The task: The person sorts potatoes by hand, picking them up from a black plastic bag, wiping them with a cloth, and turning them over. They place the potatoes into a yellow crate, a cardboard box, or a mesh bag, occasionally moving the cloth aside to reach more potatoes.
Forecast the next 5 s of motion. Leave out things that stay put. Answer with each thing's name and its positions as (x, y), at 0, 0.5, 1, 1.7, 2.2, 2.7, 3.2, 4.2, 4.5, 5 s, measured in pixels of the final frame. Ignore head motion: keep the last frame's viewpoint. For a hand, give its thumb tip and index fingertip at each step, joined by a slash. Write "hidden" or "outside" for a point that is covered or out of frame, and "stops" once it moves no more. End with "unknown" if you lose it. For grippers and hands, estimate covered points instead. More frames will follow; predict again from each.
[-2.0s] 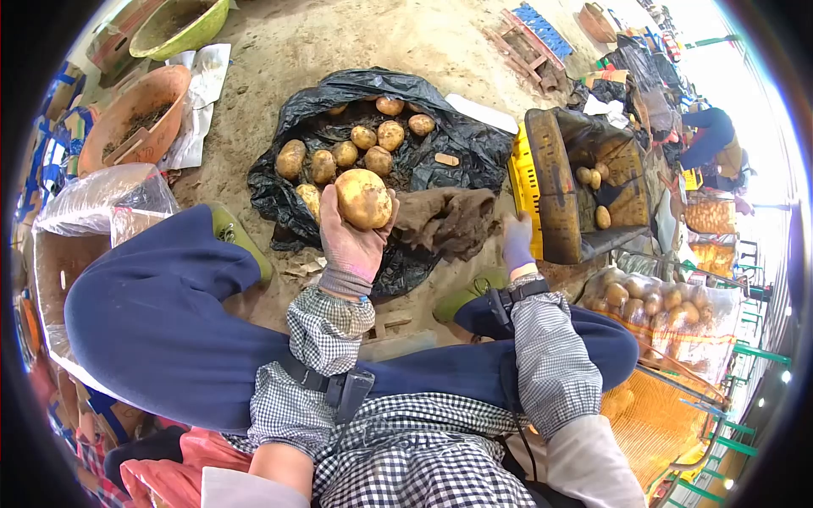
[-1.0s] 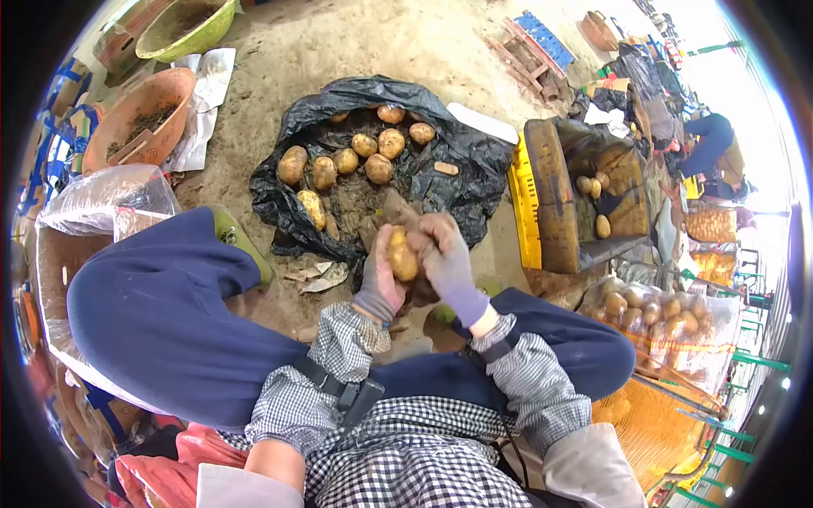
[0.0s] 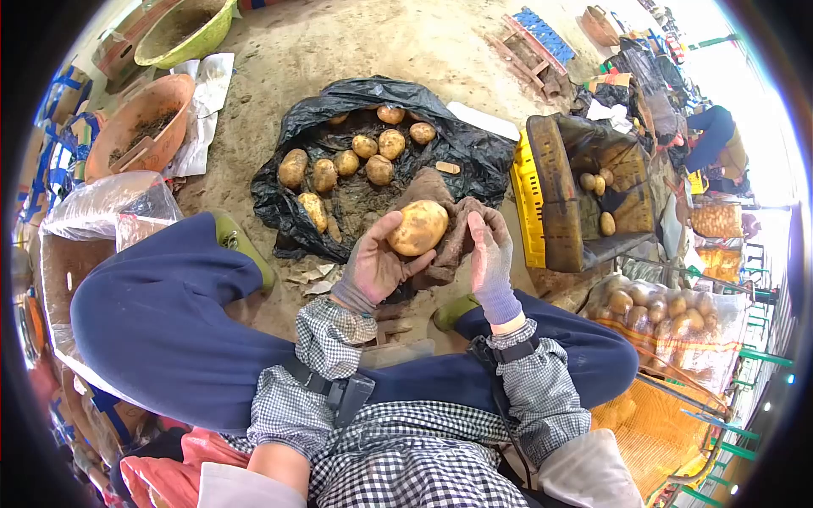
round yellow potato: (418, 227) (402, 242) (398, 250) (524, 202) hidden hidden hidden hidden hidden hidden
brown cloth: (447, 235) (425, 214) (428, 216) (435, 243) stops
black plastic bag: (379, 175) (379, 175) (379, 175) (379, 175) (379, 175) (379, 175) (379, 179) (370, 191) (363, 183) (375, 174)
left hand: (391, 217)/(416, 210) (387, 226)/(410, 216) (384, 229)/(409, 224) (402, 229)/(409, 213) (383, 224)/(389, 223) (354, 179)/(337, 175) (356, 100)/(341, 72) (297, 108)/(297, 108) (278, 102)/(275, 105) (284, 78)/(263, 75)
right hand: (473, 218)/(468, 210) (413, 258)/(418, 245) (415, 259)/(408, 250) (530, 190)/(530, 186) (579, 215)/(594, 217) (404, 120)/(406, 82) (418, 80)/(421, 75) (418, 89)/(427, 83) (396, 93)/(389, 79) (369, 130)/(363, 96)

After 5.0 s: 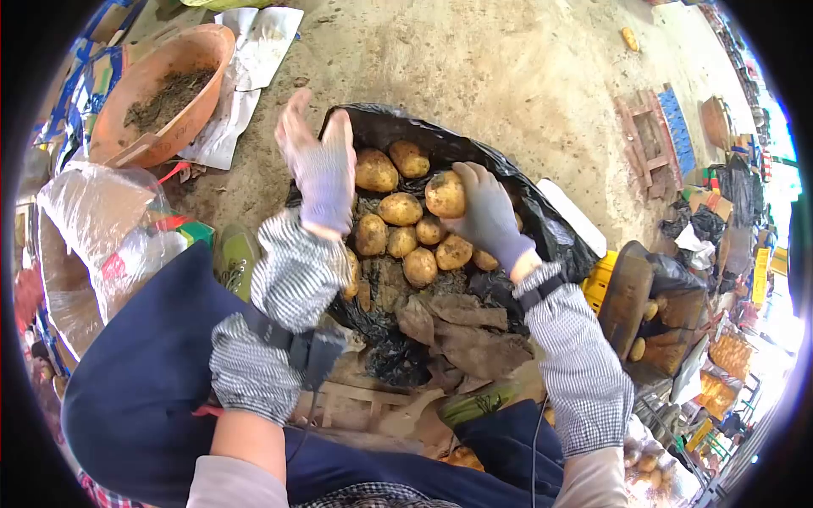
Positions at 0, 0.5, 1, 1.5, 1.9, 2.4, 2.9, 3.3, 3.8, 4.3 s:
brown cloth: (465, 338) (465, 338) (465, 338) (465, 338) (465, 338) (465, 338) (465, 338) (474, 350) (457, 399) (453, 396)
large yellow potato: (446, 194) (533, 407) outside (440, 477) (453, 449) (473, 453) (397, 405) (408, 403) (432, 437) hidden
left hand: (341, 115)/(310, 96) (523, 489)/(561, 377) outside/(484, 500) (406, 454)/(451, 455) (440, 495)/(454, 444) (450, 474)/(458, 420) (351, 396)/(415, 385) (366, 394)/(420, 385) (408, 429)/(441, 397) (421, 436)/(441, 401)
right hand: (448, 215)/(457, 163) (508, 434)/(602, 356) outside outside/(488, 493) (518, 451)/(480, 422) (525, 468)/(508, 421) (475, 398)/(495, 377) (508, 389)/(508, 385) (409, 482)/(433, 458) (415, 470)/(451, 449)

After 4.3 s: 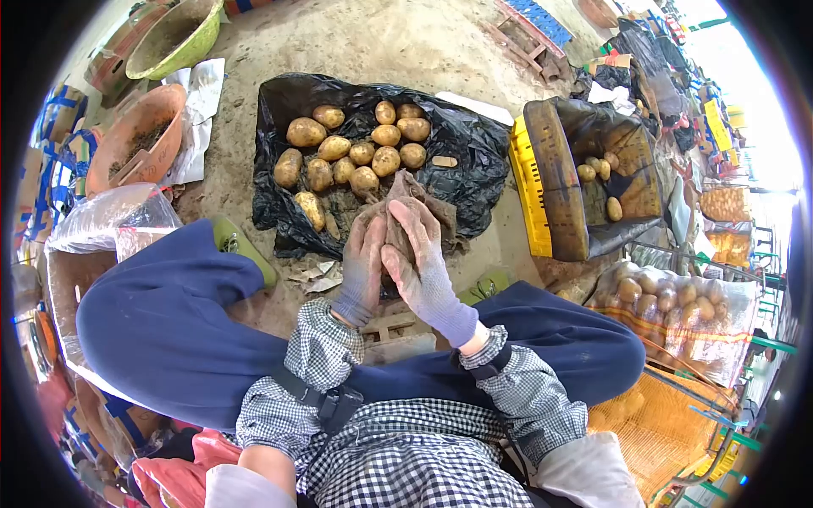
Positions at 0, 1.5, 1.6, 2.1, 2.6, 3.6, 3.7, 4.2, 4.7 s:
brown cloth: (406, 218) (408, 220) (405, 220) (419, 219) (420, 233) (425, 245) stops
large yellow potato: hidden (405, 266) (417, 264) (413, 254) (397, 242) (598, 198) hidden hidden hidden
oval yellow potato: (385, 135) (385, 135) (385, 135) (385, 135) (385, 135) (385, 135) (385, 135) (381, 134) (387, 170)
left hand: (374, 222)/(387, 206) (417, 295)/(393, 226) (419, 297)/(406, 222) (428, 288)/(390, 204) (387, 256)/(394, 208) (339, 215)/(341, 214) (340, 217)/(343, 211) (344, 209)/(340, 204) (343, 200)/(357, 196)
right hand: (381, 254)/(394, 205) (409, 245)/(416, 236) (424, 224)/(431, 218) (438, 219)/(443, 216) (429, 222)/(435, 214) (597, 189)/(607, 185) (590, 202)/(593, 201) (392, 163)/(373, 144) (374, 188)/(382, 152)

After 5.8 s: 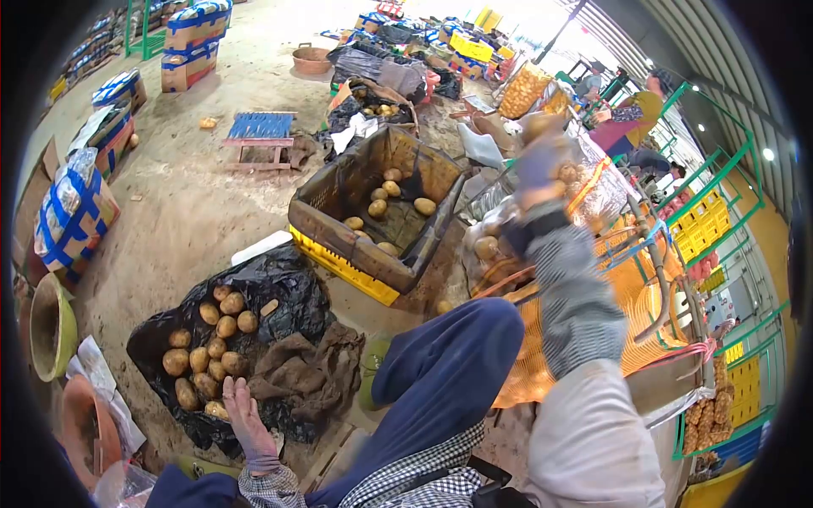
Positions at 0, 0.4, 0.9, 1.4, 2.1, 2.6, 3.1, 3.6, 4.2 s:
oval yellow potato: (544, 128) (495, 88) hidden hidden hidden hidden hidden hidden hidden
oblong yellow potato: (180, 339) (180, 339) (180, 339) (178, 333) (205, 383) (224, 392) (354, 202) (539, 116) hidden
left hand: (236, 399)/(228, 379) (246, 396)/(241, 386) (200, 416)/(200, 415) (201, 409)/(199, 406) (192, 403)/(199, 392) (237, 407)/(180, 403) (227, 407)/(200, 392) (234, 406)/(214, 390) (214, 412)/(206, 412)
right hand: (560, 114)/(537, 134) (463, 110)/(460, 112) (190, 347)/(184, 335) (182, 344)/(172, 322) (208, 396)/(194, 367) (235, 402)/(215, 376) (350, 199)/(351, 193) (538, 120)/(537, 110) (227, 341)/(212, 329)

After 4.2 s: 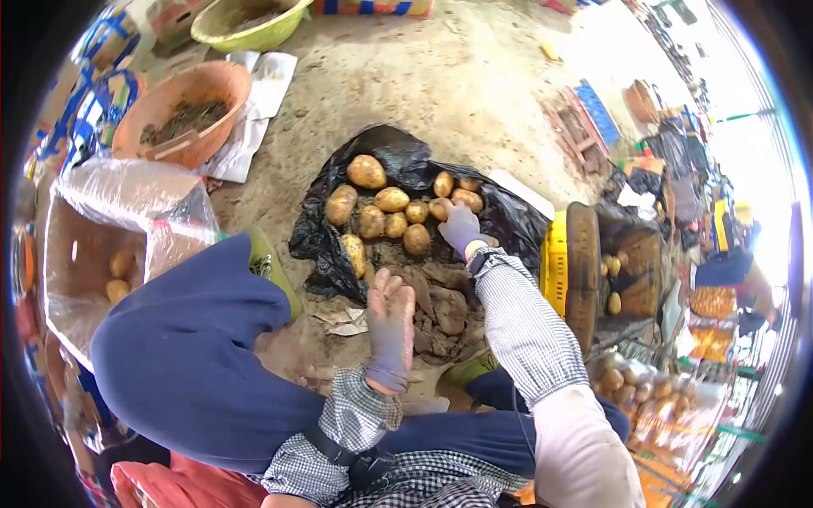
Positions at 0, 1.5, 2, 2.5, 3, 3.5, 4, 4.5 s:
brown cloth: (442, 311) (442, 311) (442, 311) (442, 311) (442, 311) (442, 311) (442, 300) (459, 299)
small round potato: (441, 208) (485, 320) (477, 314) (458, 310) (466, 317) (421, 295) (428, 308) (431, 307)
left hand: (407, 289)/(384, 270) (450, 312)/(445, 294) (449, 307)/(455, 297) (444, 314)/(469, 293) (462, 320)/(476, 298) (422, 301)/(441, 286) (443, 311)/(459, 300) (425, 300)/(448, 300)
right hand: (443, 226)/(441, 201) (501, 363)/(506, 307) (481, 351)/(494, 309) (464, 352)/(493, 303) (516, 313)/(526, 291) (470, 338)/(471, 327) (459, 338)/(457, 326) (511, 324)/(516, 312)

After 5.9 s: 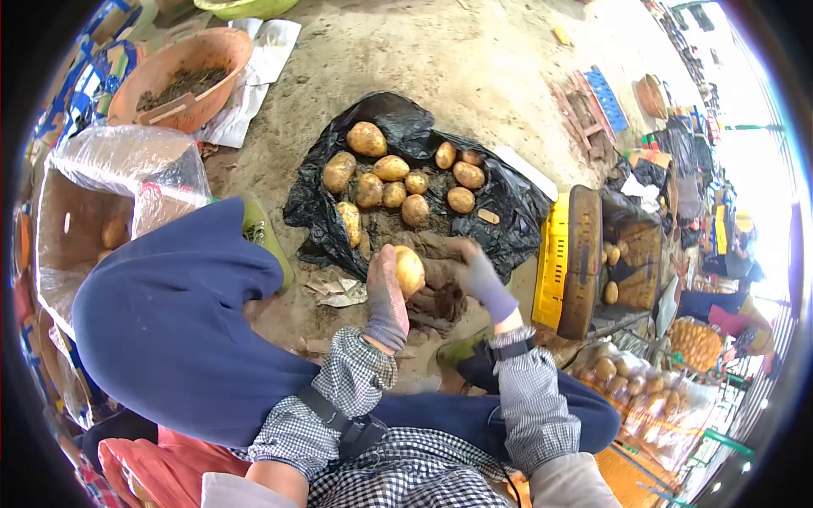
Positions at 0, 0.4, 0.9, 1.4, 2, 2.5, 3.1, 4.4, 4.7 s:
brown cloth: (434, 277) (434, 284) (434, 284) (434, 284) (450, 261) (500, 252) (456, 279) (469, 285) (463, 250)
small round potato: (405, 272) (401, 266) (426, 271) (479, 343) (440, 335) (454, 329) (451, 340) (452, 357) (459, 353)
mud-spotted oval potato: (391, 168) (383, 168) (500, 197) (503, 297) (473, 280) (475, 280) (451, 290) (475, 313) (472, 296)
left hand: (388, 249)/(400, 251) (381, 247)/(391, 251) (401, 245)/(424, 251) (498, 316)/(502, 265) (425, 285)/(469, 283) (461, 294)/(468, 266) (466, 313)/(453, 276) (457, 300)/(483, 315) (472, 310)/(489, 301)
right hand: (451, 264)/(449, 243) (384, 177)/(376, 157) (530, 187)/(486, 175) (553, 276)/(502, 307) (417, 302)/(426, 278) (549, 319)/(563, 277) (479, 314)/(483, 274) (521, 293)/(514, 273) (507, 326)/(486, 312)

